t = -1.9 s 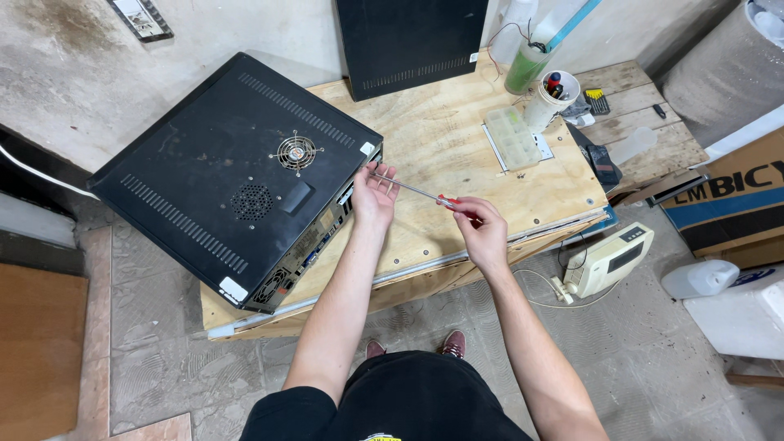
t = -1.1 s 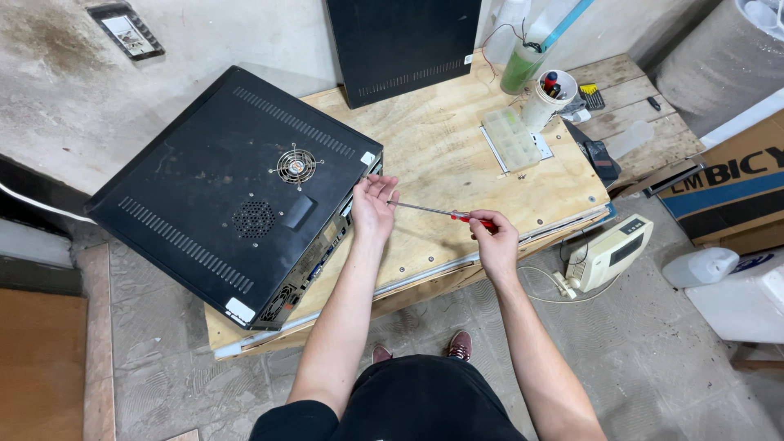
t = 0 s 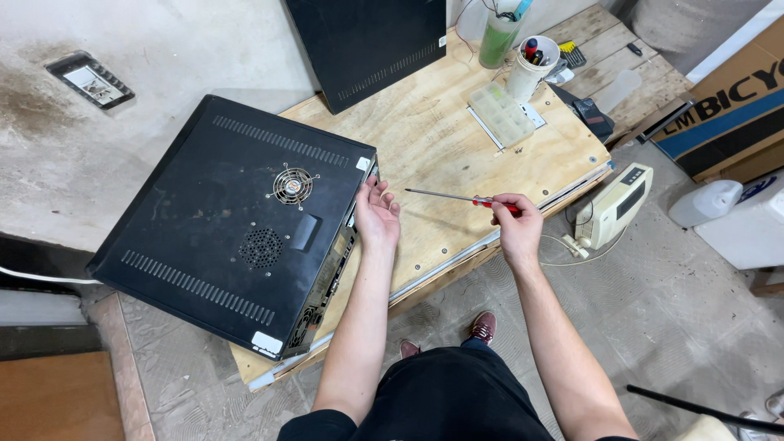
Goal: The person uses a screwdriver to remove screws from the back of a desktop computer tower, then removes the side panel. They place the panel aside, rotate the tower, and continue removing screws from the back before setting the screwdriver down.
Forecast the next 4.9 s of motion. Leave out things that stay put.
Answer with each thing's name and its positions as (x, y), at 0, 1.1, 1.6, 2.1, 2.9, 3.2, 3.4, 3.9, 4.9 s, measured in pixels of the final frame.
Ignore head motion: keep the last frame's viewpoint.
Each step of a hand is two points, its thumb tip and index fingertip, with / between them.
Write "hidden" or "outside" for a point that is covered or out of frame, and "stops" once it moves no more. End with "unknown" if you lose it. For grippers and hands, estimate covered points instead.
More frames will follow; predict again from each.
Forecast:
red-handled screwdriver: (468, 198) (477, 186) (491, 179) (473, 183) (473, 181) (472, 182) (472, 185) (447, 171) (377, 303)
small metal screw: (382, 202) hidden hidden hidden (527, 147) stops
left hand: (367, 184)/(374, 177) (481, 210)/(480, 213) (496, 205)/(489, 204) (483, 197)/(471, 199) (478, 199)/(471, 200) (476, 199)/(471, 200) (475, 201)/(470, 203) (465, 176)/(450, 172) (318, 303)/(311, 293)
right hand: (495, 202)/(497, 194) (480, 208)/(481, 203) (500, 197)/(500, 195) (530, 148)/(528, 144) (524, 150)/(524, 146) (524, 152)/(523, 148) (527, 156)/(526, 150) (481, 200)/(468, 193) (425, 300)/(418, 304)

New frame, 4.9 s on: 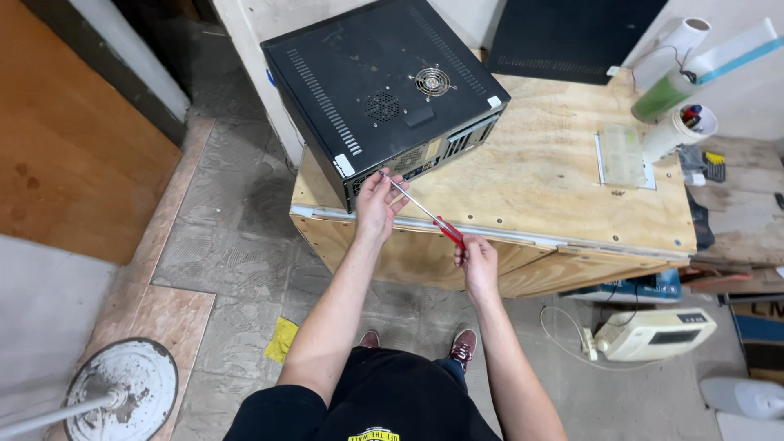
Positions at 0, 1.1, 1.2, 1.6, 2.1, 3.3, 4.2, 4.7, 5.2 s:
left hand: (388, 178)/(387, 169) (391, 173)/(394, 167) (391, 173)/(395, 168) (416, 189)/(416, 194) (418, 188)/(419, 194) (412, 191)/(415, 178) (411, 188)/(412, 187) (404, 188)/(408, 180) (388, 161)/(389, 167)
right hand: (466, 236)/(458, 236) (451, 249)/(440, 256) (447, 249)/(442, 249) (437, 249)/(444, 236) (437, 242)/(441, 233) (438, 238)/(442, 221) (437, 241)/(440, 222) (442, 236)/(449, 221) (443, 238)/(446, 225)

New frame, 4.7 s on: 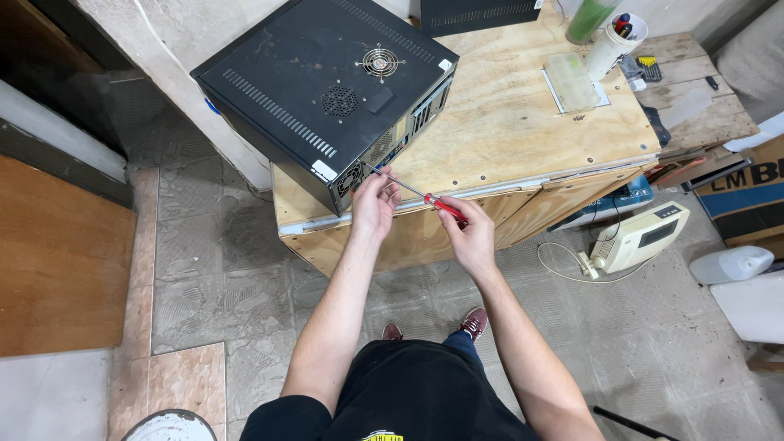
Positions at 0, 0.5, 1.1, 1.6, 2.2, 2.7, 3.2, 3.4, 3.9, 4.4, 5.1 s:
red-handled screwdriver: (423, 196) (424, 195) (486, 202) (567, 189) (628, 177) (666, 156) (662, 138) (657, 140) (659, 140) (656, 143) (611, 138)
small metal screw: (366, 164) (366, 167) (444, 171) (543, 143) (579, 140) (590, 114) hidden hidden hidden hidden (581, 118)
left hand: (387, 177)/(389, 169) (362, 156)/(366, 162) (438, 161)/(444, 160) (540, 137)/(547, 139) (576, 143)/(579, 139) (590, 116)/(591, 113) (580, 120)/(581, 117) (581, 120)/(583, 117) (581, 122)/(582, 119) (587, 125)/(583, 116) (593, 137)/(594, 132)
right hand: (441, 211)/(443, 195) (444, 213)/(443, 200) (500, 218)/(503, 207) (572, 213)/(569, 206) (629, 204)/(627, 198) (666, 179)/(656, 176) (664, 164)/(655, 160) (660, 164)/(651, 160) (661, 165)/(652, 161) (657, 168)/(649, 165) (606, 154)/(600, 155)

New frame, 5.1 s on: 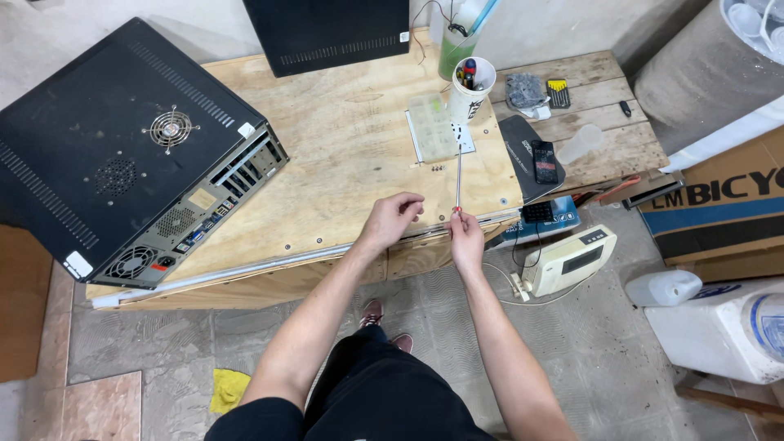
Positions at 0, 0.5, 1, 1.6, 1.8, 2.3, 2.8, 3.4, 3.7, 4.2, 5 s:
red-handled screwdriver: (458, 196) (467, 182) (455, 188) stops
black computer tower: (132, 165) (132, 165) (132, 165) (133, 157) (133, 157) (146, 156) (126, 159) (58, 160) outside outside outside
black side panel with fan grille: (118, 145) (118, 145) (118, 145) (149, 136) (159, 136) (187, 136) (198, 137) (196, 142) (169, 142) (161, 152) (169, 150)
left hand: (420, 204)/(424, 197) (359, 205)/(365, 201) (189, 193)/(192, 185) (52, 225)/(30, 214) (72, 228)/(50, 217) (84, 208)/(85, 204) (59, 149)/(53, 135) (37, 138)/(36, 139) outside outside (28, 197)/(7, 177)
right hand: (455, 213)/(454, 212) (451, 194)/(462, 200) (277, 191)/(284, 184) (158, 211)/(177, 213) (171, 207)/(188, 211) (220, 191)/(238, 197) (192, 195)/(239, 177) (170, 185)/(214, 163) (173, 165)/(202, 137) (191, 151)/(213, 137) (213, 145)/(242, 148)

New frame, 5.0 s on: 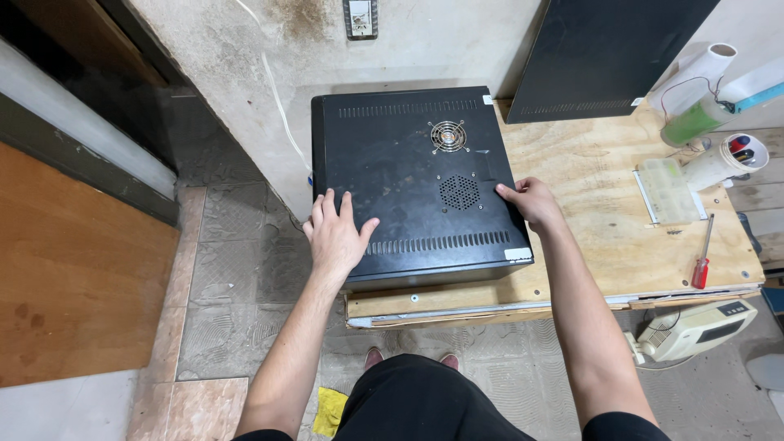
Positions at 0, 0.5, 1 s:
black side panel with fan grille: (419, 180) (430, 179) (429, 160)
left hand: (376, 220)/(347, 197) (376, 219)/(348, 198) (351, 188)/(344, 181)
right hand: (500, 186)/(514, 190) (505, 187)/(516, 196) (518, 167)/(522, 171)

